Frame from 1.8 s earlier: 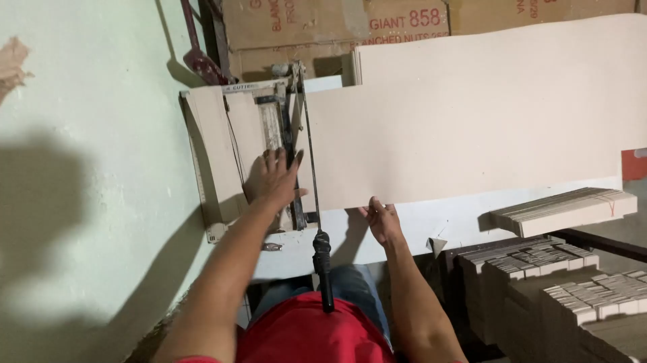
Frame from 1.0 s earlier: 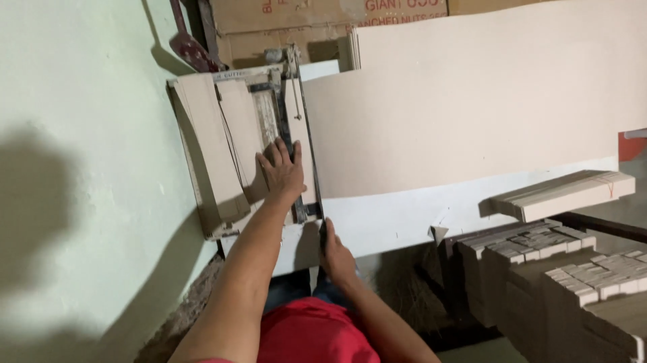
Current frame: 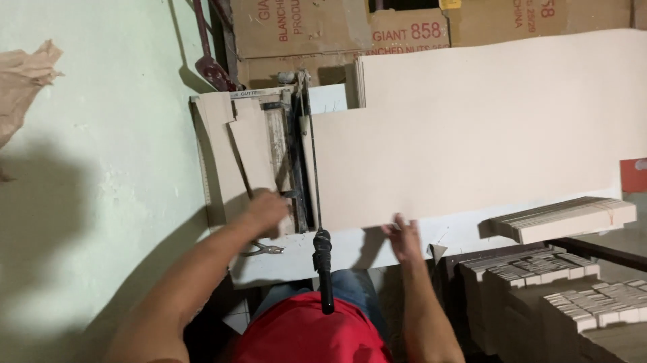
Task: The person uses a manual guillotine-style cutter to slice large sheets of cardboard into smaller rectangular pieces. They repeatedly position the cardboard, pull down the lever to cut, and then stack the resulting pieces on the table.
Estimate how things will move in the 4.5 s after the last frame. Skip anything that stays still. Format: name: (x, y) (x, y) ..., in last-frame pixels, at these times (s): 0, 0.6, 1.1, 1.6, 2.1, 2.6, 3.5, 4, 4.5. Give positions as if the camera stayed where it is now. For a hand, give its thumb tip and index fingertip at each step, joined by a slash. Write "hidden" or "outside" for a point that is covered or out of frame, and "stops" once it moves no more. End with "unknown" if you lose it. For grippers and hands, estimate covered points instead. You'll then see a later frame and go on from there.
large beige cardboard sheet: (465, 159) (447, 138) (449, 141) (449, 141) (454, 155) (435, 142) (435, 142) (449, 155) (427, 141)
narrow cardboard strip: hidden hidden (304, 156) (305, 156) (259, 163) (257, 157) (257, 157) hidden hidden
narrow cardboard strip: hidden hidden hidden hidden hidden hidden (305, 155) (258, 169) (256, 158)
left hand: (277, 212)/(277, 218) (304, 196)/(299, 155) (296, 195)/(301, 153) (317, 184)/(313, 178) (279, 194)/(276, 194) (306, 197)/(300, 154) (311, 195)/(313, 169) (272, 200)/(271, 201) (307, 201)/(300, 157)
right hand: (394, 213)/(402, 216) (372, 202)/(374, 206) (318, 265)/(328, 232) (371, 219)/(360, 214) (395, 208)/(399, 211) (365, 205)/(362, 212) (351, 240)/(337, 222) (397, 205)/(400, 214) (364, 201)/(366, 204)

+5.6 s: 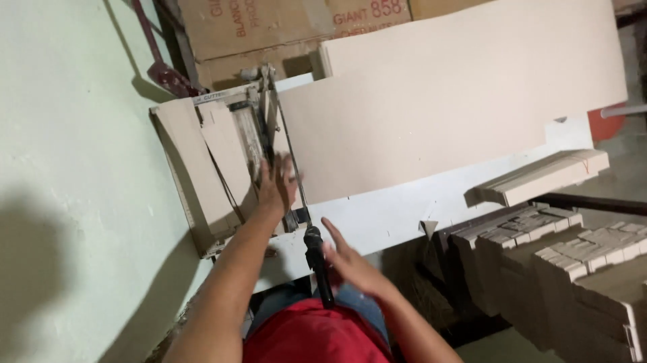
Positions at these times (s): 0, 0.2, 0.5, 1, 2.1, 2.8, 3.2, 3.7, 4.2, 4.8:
large beige cardboard sheet: (417, 127) (417, 127) (425, 129) (407, 123) (407, 123) (417, 124) (413, 135) (393, 124) stops
narrow cardboard strip: (283, 153) (275, 165) (232, 167) (229, 156) (229, 156) hidden hidden hidden hidden hidden
narrow cardboard strip: hidden hidden hidden hidden (284, 147) (239, 164) (233, 160) (227, 159) stops
left hand: (296, 188)/(296, 163) (297, 209)/(291, 216) (265, 213)/(264, 209) (295, 195)/(279, 153) (293, 194)/(281, 155) (278, 226)/(274, 220) (272, 196)/(270, 186) (289, 185)/(275, 157) (291, 193)/(279, 150) (298, 193)/(290, 158)
right hand: (326, 237)/(324, 217) (367, 188)/(378, 196) (382, 188)/(384, 195) (345, 190)/(347, 199) (313, 261)/(320, 225) (372, 184)/(386, 192) (372, 194)/(377, 194) (355, 192)/(355, 188) (303, 258)/(318, 215) (317, 241)/(321, 216)

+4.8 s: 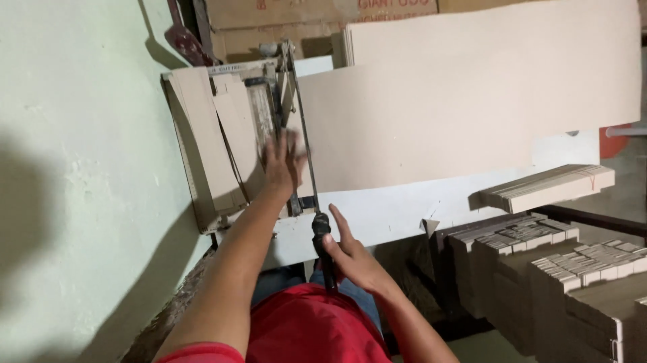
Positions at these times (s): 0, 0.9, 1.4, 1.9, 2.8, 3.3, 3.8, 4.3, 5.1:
large beige cardboard sheet: (417, 121) (410, 129) (412, 120) (412, 120) (402, 127) (402, 120) (402, 120) (409, 129) (393, 125)
narrow cardboard strip: (297, 136) (240, 140) (240, 140) (240, 140) hidden hidden hidden hidden hidden
narrow cardboard strip: hidden hidden hidden (296, 133) (241, 140) (241, 140) (241, 140) hidden hidden
narrow cardboard strip: hidden hidden hidden hidden hidden hidden (296, 127) (254, 150) (237, 142)
left hand: (305, 182)/(301, 146) (303, 181)/(292, 146) (300, 185)/(290, 135) (305, 179)/(296, 141) (295, 181)/(289, 157) (309, 183)/(292, 136) (299, 183)/(293, 138) (290, 201)/(283, 204) (304, 184)/(290, 141)
right hand: (328, 232)/(331, 208) (366, 188)/(365, 193) (311, 243)/(332, 203) (315, 250)/(333, 213) (358, 186)/(356, 192) (309, 243)/(329, 204) (317, 250)/(329, 213) (381, 180)/(392, 190) (344, 193)/(344, 201)

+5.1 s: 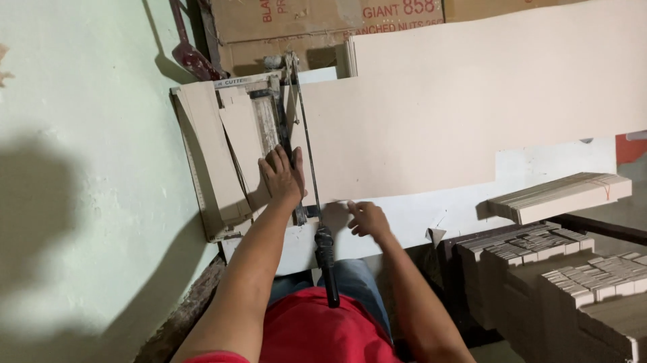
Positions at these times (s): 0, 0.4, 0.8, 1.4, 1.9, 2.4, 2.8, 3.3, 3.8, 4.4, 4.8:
large beige cardboard sheet: (396, 134) (396, 134) (396, 134) (402, 141) (393, 144) (393, 138) (393, 138) (393, 138) (414, 153) (489, 154) (428, 134)
narrow cardboard strip: hidden hidden (299, 144) (288, 164) (248, 150) (248, 150) (248, 150) (248, 150) hidden hidden hidden
narrow cardboard strip: hidden hidden hidden hidden hidden hidden (302, 142) (289, 167) (253, 156) (248, 154) (248, 154)
left hand: (308, 194)/(295, 152) (306, 195)/(297, 149) (305, 193)/(298, 151) (302, 205)/(297, 209) (295, 192)/(295, 176) (305, 192)/(293, 152) (304, 194)/(297, 150) (313, 213)/(307, 216) (280, 205)/(280, 190) (284, 275)/(280, 262) (287, 305)/(280, 296)
right hand: (347, 204)/(348, 212) (321, 260)/(331, 225) (324, 255)/(332, 223) (375, 196)/(387, 199) (369, 200)/(373, 201) (329, 234)/(344, 208) (323, 255)/(332, 222) (374, 212)/(378, 210) (440, 203)/(443, 200) (605, 129)/(611, 143) (471, 130)/(484, 119)

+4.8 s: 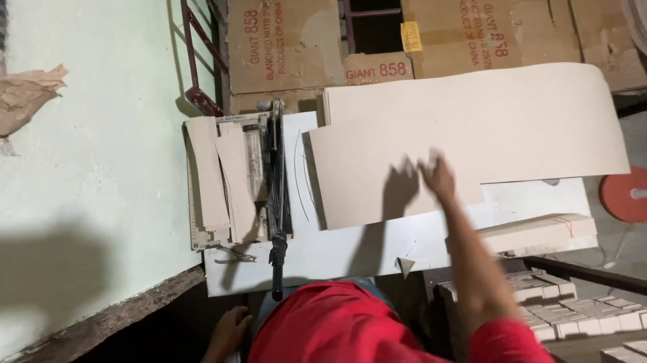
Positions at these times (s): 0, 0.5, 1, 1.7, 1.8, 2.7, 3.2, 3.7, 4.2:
cutter blade lever with black handle: (279, 244) (279, 244) (279, 244) (279, 244) (279, 244) (284, 246) (291, 244) (292, 250) (292, 250)
large beige cardboard sheet: (394, 168) (397, 160) (383, 191) (356, 169) (352, 167) (357, 166) (357, 166) (357, 166) (349, 174)
narrow cardboard strip: hidden hidden hidden hidden hidden (278, 169) (278, 169) (269, 185) (233, 175)
left hand: (251, 315)/(247, 308) (243, 294)/(241, 284) (230, 308)/(231, 298) (264, 225)/(264, 212) (271, 212)/(267, 189) (276, 209)/(274, 173) (277, 209)/(275, 172) (281, 221)/(281, 220) (255, 210)/(259, 200)
right hand: (420, 161)/(434, 153) (385, 197)/(387, 203) (362, 234)/(373, 236) (331, 215)/(333, 216) (331, 215)/(333, 217) (280, 263)/(291, 236) (289, 264)/(295, 236) (322, 220)/(332, 224) (325, 221)/(327, 227)

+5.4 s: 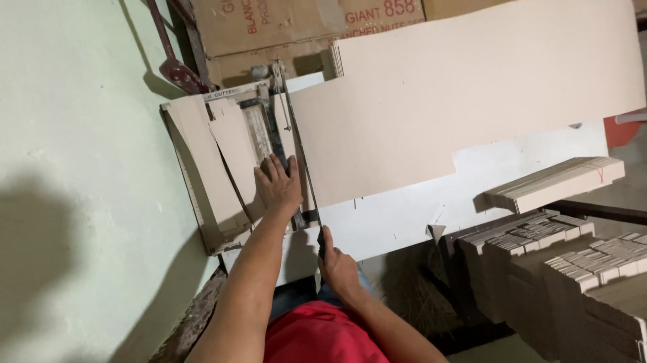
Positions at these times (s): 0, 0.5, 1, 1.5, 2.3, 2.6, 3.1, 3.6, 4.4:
large beige cardboard sheet: (371, 138) (371, 138) (374, 151) (365, 138) (365, 138) (365, 138) (357, 142) (360, 136) (360, 136)
narrow cardboard strip: (292, 151) (293, 158) (242, 170) (239, 164) (239, 164) (239, 164) hidden hidden hidden
narrow cardboard strip: hidden hidden hidden hidden (296, 153) (282, 170) (235, 170) stops
left hand: (299, 199)/(291, 157) (307, 193)/(307, 188) (277, 204)/(279, 200) (313, 208)/(286, 161) (306, 201)/(307, 171) (296, 213)/(296, 211) (293, 202)/(291, 184) (311, 207)/(290, 158) (304, 200)/(294, 160)
right hand: (323, 256)/(327, 225) (334, 232)/(334, 226) (371, 198)/(373, 203) (343, 196)/(341, 210) (340, 244)/(343, 221) (367, 197)/(377, 200) (354, 197)/(353, 204) (322, 236)/(332, 213) (324, 264)/(333, 227)

